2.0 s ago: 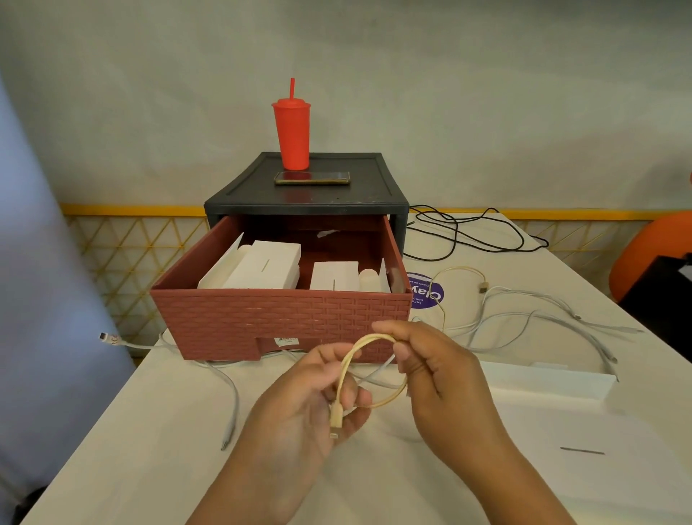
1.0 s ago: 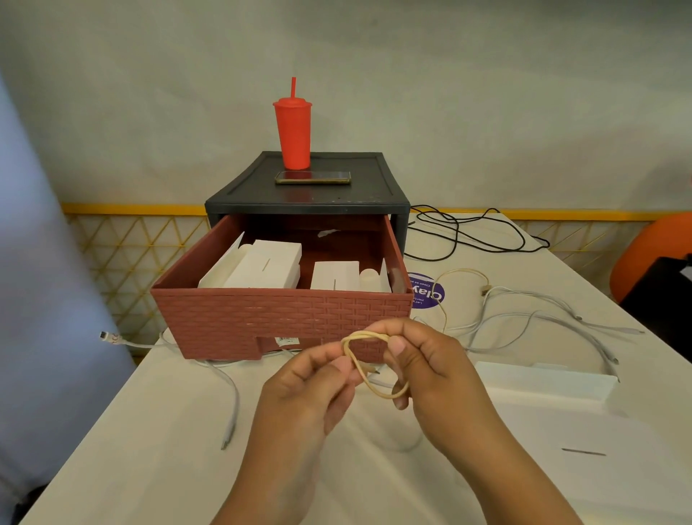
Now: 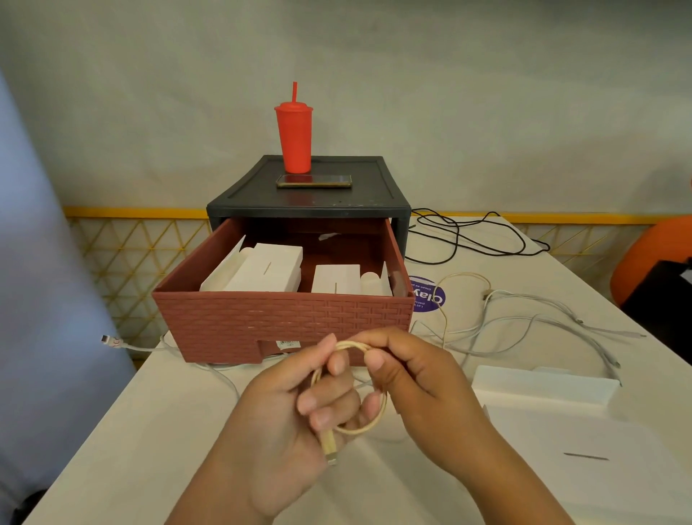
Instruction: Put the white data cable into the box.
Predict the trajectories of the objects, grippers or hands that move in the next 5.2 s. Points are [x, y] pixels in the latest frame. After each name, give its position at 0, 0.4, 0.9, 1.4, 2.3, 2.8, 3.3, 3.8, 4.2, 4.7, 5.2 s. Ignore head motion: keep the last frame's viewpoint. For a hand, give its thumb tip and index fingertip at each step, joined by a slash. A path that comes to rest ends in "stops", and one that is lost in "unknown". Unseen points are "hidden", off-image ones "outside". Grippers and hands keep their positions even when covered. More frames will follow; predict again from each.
cream-white data cable: [348, 388] [325, 347] [308, 315] [348, 341] [330, 291] [320, 258] [339, 292] [319, 286] [302, 266] [331, 272] [325, 276]
left hand: [356, 347]/[347, 376] [296, 312]/[318, 302] [332, 330]/[328, 273] [352, 314]/[378, 333] [332, 274]/[329, 233] [344, 267]/[360, 241] [346, 289]/[352, 314] [296, 250]/[318, 272] [261, 229]/[293, 240] [291, 238]/[326, 240] [335, 263]/[347, 234]
right hand: [360, 347]/[336, 346] [350, 358]/[333, 352] [343, 349]/[338, 356] [352, 305]/[335, 303] [346, 321]/[328, 323] [346, 319]/[315, 307] [355, 277]/[341, 281] [389, 249]/[377, 252] [451, 243]/[435, 248] [373, 250]/[356, 229] [336, 347]/[348, 377]

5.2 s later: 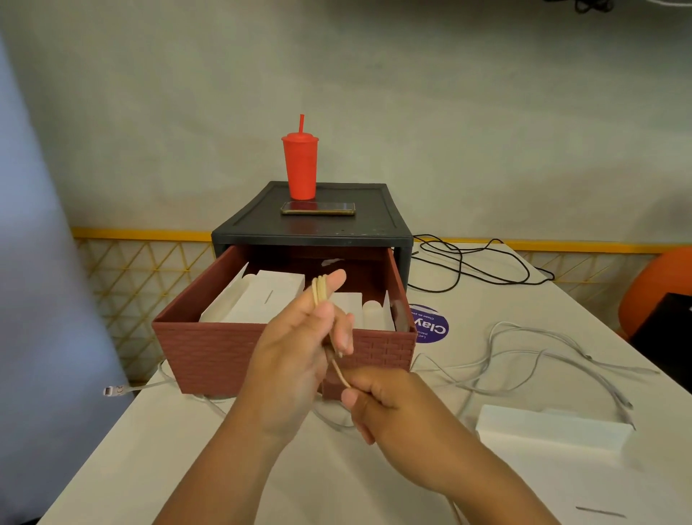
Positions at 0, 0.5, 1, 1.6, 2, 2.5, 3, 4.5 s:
cream-white data cable: [324, 314] [346, 344] [378, 389] [382, 383] [372, 384] [352, 364] [348, 364] [371, 381]
left hand: [335, 302]/[348, 271] [380, 362]/[371, 365] [365, 354]/[357, 396] [369, 336]/[378, 370] [344, 335]/[355, 374] [317, 314]/[330, 351] [315, 317]/[327, 356] [340, 339]/[364, 385]
right hand: [334, 387]/[346, 421] [380, 382]/[387, 406] [386, 352]/[359, 362] [393, 339]/[365, 353] [379, 343]/[359, 364] [401, 381]/[386, 374] [357, 411]/[374, 433] [339, 446]/[335, 400]

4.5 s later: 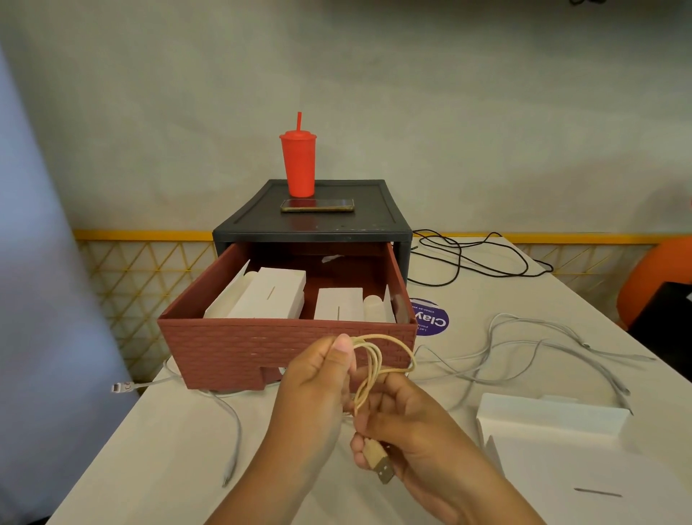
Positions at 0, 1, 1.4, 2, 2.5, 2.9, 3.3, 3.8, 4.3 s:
cream-white data cable: [373, 370] [350, 360] [359, 365] [366, 383] [368, 370] [365, 365] [370, 372] [377, 384] [330, 360]
left hand: [342, 331]/[367, 374] [331, 318]/[307, 366] [324, 313]/[323, 375] [360, 352]/[364, 383] [336, 322]/[332, 376] [330, 318]/[329, 372] [358, 323]/[342, 386] [351, 342]/[349, 394] [294, 320]/[296, 362]
right hand: [344, 434]/[339, 390] [426, 360]/[410, 321] [372, 389]/[374, 324] [383, 389]/[407, 288] [390, 372]/[383, 314] [390, 393]/[359, 351] [355, 367]/[354, 386] [358, 393]/[349, 402] [351, 441]/[345, 380]

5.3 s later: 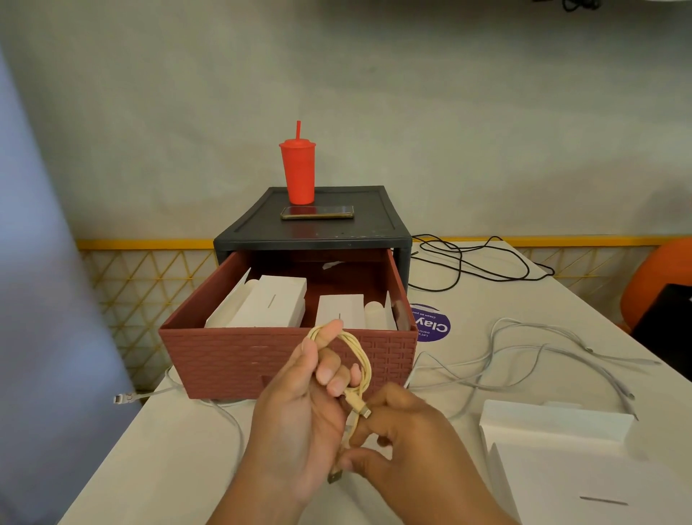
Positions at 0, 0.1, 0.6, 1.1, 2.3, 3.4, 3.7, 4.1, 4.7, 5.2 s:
cream-white data cable: [348, 363] [346, 363] [351, 369] [369, 382] [345, 384] [367, 405] [362, 415] [372, 420] [378, 432] [384, 442]
left hand: [317, 339]/[348, 320] [318, 341]/[346, 318] [331, 351]/[364, 329] [368, 360]/[382, 349] [340, 365]/[374, 339] [384, 430]/[361, 415] [375, 428]/[365, 410] [379, 414]/[374, 409] [378, 424]/[362, 428] [385, 420]/[379, 421]
right hand: [321, 463]/[333, 414] [330, 464]/[355, 430] [366, 417]/[353, 404] [374, 438]/[355, 413] [346, 423]/[327, 403] [390, 369]/[380, 400] [376, 379]/[372, 407] [382, 384]/[372, 413] [383, 399]/[372, 424] [385, 402]/[377, 422]

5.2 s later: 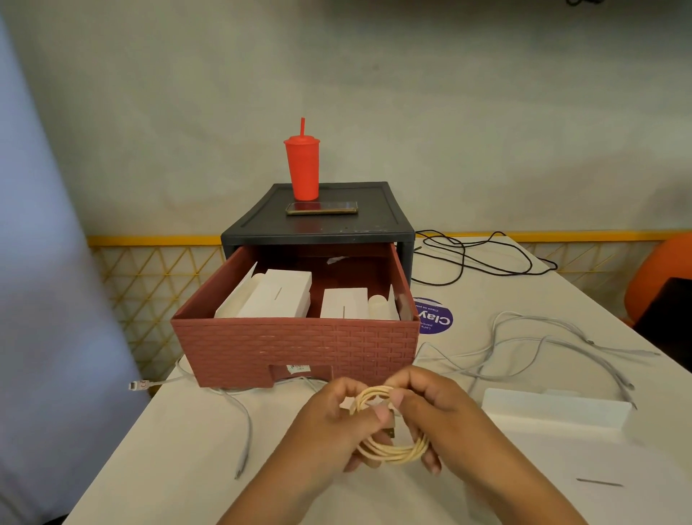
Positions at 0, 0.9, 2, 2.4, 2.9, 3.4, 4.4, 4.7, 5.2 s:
cream-white data cable: [387, 424] [370, 431] [367, 473] [365, 481] [400, 452] [483, 441] [482, 377] [498, 393] hidden
white cardboard box: [588, 461] [588, 461] [588, 461] [588, 461] [588, 461] [586, 471] [536, 434] [539, 439] [533, 440]
left hand: [389, 404]/[383, 405] [364, 421]/[364, 410] [354, 453]/[361, 450] [356, 454]/[365, 453] [386, 436]/[392, 431] [470, 427]/[475, 422] [469, 356]/[475, 335] [490, 375]/[504, 356] [482, 400]/[495, 398]
right hand: [388, 387]/[381, 406] [371, 467]/[362, 466] [371, 449]/[359, 426] [366, 429]/[370, 429] [419, 411]/[420, 397] [638, 429]/[634, 450] [553, 457]/[575, 382] [559, 468]/[587, 383] [555, 464]/[584, 385]

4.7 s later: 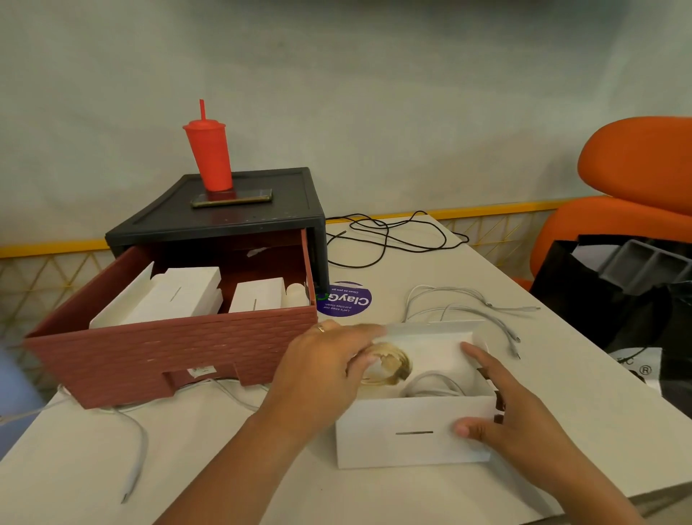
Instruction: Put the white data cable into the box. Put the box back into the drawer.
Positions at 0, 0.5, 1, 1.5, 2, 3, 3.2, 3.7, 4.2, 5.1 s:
white cardboard box: [416, 403] [411, 404] [412, 410] [415, 412] [410, 405] [406, 417] [406, 418] [404, 373] [425, 396] [255, 272]
left hand: [377, 349]/[389, 328] [379, 374]/[394, 369] [353, 399]/[334, 360] [360, 398]/[355, 370] [397, 431]/[353, 353] [403, 474]/[364, 361] [393, 473]/[364, 366] [443, 432]/[371, 303] [422, 445]/[415, 386] [242, 278]/[244, 264]
right hand: [447, 425]/[464, 343] [443, 421]/[461, 345] [449, 405]/[489, 333] [458, 405]/[462, 366] [424, 398]/[446, 355] [427, 415]/[433, 371] [443, 440]/[436, 359] [403, 440]/[409, 389] [417, 462]/[405, 396] [278, 241]/[268, 253]

